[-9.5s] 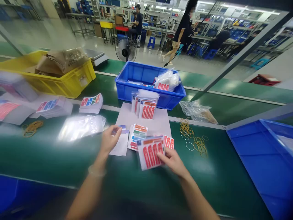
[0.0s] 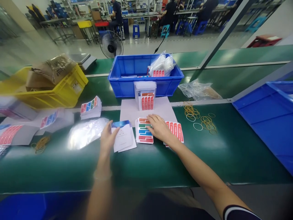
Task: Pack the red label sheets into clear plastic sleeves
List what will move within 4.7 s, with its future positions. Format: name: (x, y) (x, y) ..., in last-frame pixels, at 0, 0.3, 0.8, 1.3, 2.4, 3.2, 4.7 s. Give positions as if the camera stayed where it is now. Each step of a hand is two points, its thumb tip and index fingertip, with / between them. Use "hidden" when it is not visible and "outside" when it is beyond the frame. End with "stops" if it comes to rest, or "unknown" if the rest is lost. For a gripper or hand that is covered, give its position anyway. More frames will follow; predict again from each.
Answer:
white card with blue top: (123, 135) (122, 134) (135, 138) (158, 155) (160, 158) (158, 160) (161, 147)
multicolored label sheet: (145, 131) (144, 131) (163, 119) (148, 150) (150, 153) (158, 160) hidden
red label sheet: (175, 131) (175, 131) (175, 131) (175, 131) (173, 131) (158, 160) (159, 156)
left hand: (119, 127)/(114, 123) (114, 124)/(117, 125) (125, 127)/(134, 127) (145, 141)/(148, 138) (146, 141)/(150, 141) (149, 165)/(153, 166) (105, 117)/(105, 121)
right hand: (147, 126)/(147, 117) (146, 124)/(144, 119) (173, 110)/(173, 110) (160, 132)/(161, 120) (176, 136)/(170, 133) (159, 164)/(155, 155) (171, 154)/(169, 142)

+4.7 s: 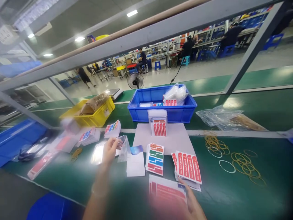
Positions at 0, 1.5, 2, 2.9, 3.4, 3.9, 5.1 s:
white card with blue top: (169, 182) hidden hidden (166, 181) (167, 183) (166, 186) (159, 182)
red label sheet: (168, 194) hidden hidden (170, 200) (172, 204) (169, 196) (166, 194)
clear plastic sleeve: (122, 149) hidden hidden (164, 183) (165, 182) (163, 177) (163, 178)

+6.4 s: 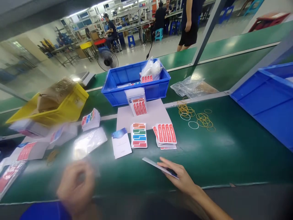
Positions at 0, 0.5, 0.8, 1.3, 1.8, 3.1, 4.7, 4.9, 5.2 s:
white card with blue top: (159, 167) (175, 162) (172, 168) (172, 167) (172, 167) (162, 162) hidden (157, 157) (158, 157)
multicolored label sheet: hidden (154, 161) (155, 167) hidden hidden hidden hidden hidden (138, 157)
red label sheet: (159, 167) (169, 171) (168, 182) (168, 180) (168, 181) (159, 174) hidden (154, 166) (155, 167)
clear plastic sleeve: (89, 170) (133, 166) (135, 166) (136, 167) (135, 166) (137, 157) (133, 157) (137, 158) (138, 159)
left hand: (91, 164)/(90, 168) (146, 167)/(148, 172) (150, 167)/(152, 173) (151, 167)/(153, 171) (151, 164)/(153, 169) (149, 163)/(150, 167) (148, 163)/(148, 164) (148, 165)/(151, 166) (149, 166)/(151, 168)
right hand: (164, 171)/(158, 159) (170, 171)/(166, 168) (172, 179)/(165, 179) (171, 177)/(165, 179) (171, 178)/(166, 176) (166, 184)/(159, 173) unknown

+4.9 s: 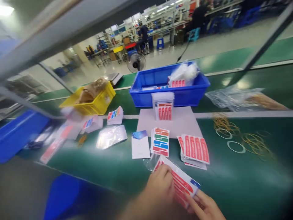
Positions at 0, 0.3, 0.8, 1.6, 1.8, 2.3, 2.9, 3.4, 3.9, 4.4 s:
white card with blue top: (182, 174) (183, 173) (189, 172) (186, 173) (178, 167) (179, 175) (187, 183) (170, 146) (158, 121) hidden
multicolored label sheet: hidden (159, 165) (164, 162) (162, 164) (158, 167) hidden hidden hidden (167, 109) (163, 107)
red label sheet: (178, 182) (178, 185) (182, 184) (181, 184) (171, 175) (177, 185) (185, 191) (184, 197) (169, 124) (164, 116)
clear plastic sleeve: (158, 166) (158, 168) (164, 167) (164, 169) (169, 173) (177, 183) (185, 188) (184, 194) (167, 118) (163, 113)
left hand: (171, 179)/(174, 182) (172, 180)/(174, 183) (175, 181)/(178, 186) (178, 184)/(182, 188) (182, 190)/(186, 195) (184, 191)/(183, 168) (178, 177)/(175, 182) (181, 186)/(181, 192) (140, 141)/(134, 140) (134, 141)/(130, 146)
right hand: (184, 197)/(178, 192) (186, 192)/(179, 183) (188, 191)/(181, 184) (188, 193)/(181, 185) (185, 191)/(180, 189) (185, 187)/(188, 193) (199, 183)/(199, 190) (190, 188)/(190, 193) (173, 110)/(172, 112) (157, 156)/(155, 138)

